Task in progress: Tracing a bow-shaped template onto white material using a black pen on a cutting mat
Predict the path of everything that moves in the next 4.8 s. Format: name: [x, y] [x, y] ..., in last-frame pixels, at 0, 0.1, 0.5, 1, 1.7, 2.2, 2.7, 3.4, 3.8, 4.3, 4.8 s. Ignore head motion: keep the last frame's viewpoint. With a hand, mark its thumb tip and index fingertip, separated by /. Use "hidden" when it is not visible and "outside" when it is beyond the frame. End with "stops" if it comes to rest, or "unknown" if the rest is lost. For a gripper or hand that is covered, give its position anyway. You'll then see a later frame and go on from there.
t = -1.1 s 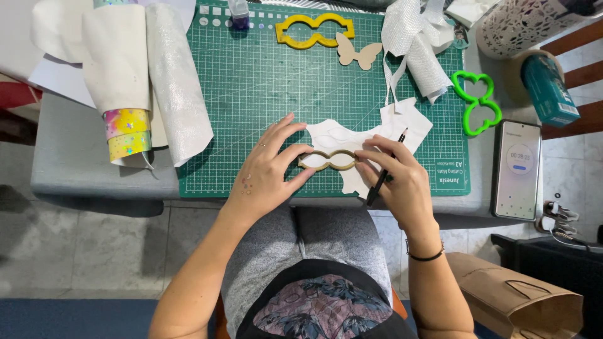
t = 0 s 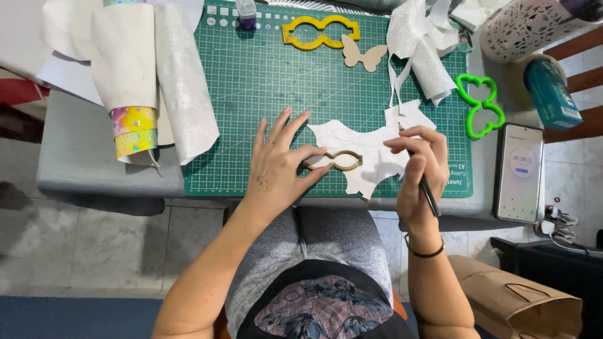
black pen: [420, 175] [423, 159] [352, 162] [345, 165] [355, 153] [368, 133] [377, 138] [357, 165] [372, 160] [388, 146] [395, 152]
right hand: [420, 158]/[387, 142] [394, 136]/[388, 134] [314, 161]/[331, 159] [308, 163]/[323, 161] [322, 160]/[336, 158] [337, 150]/[349, 147] [341, 151]/[356, 144] [326, 161]/[333, 159] [339, 162]/[349, 161] [360, 151]/[371, 148] [364, 156]/[377, 154]

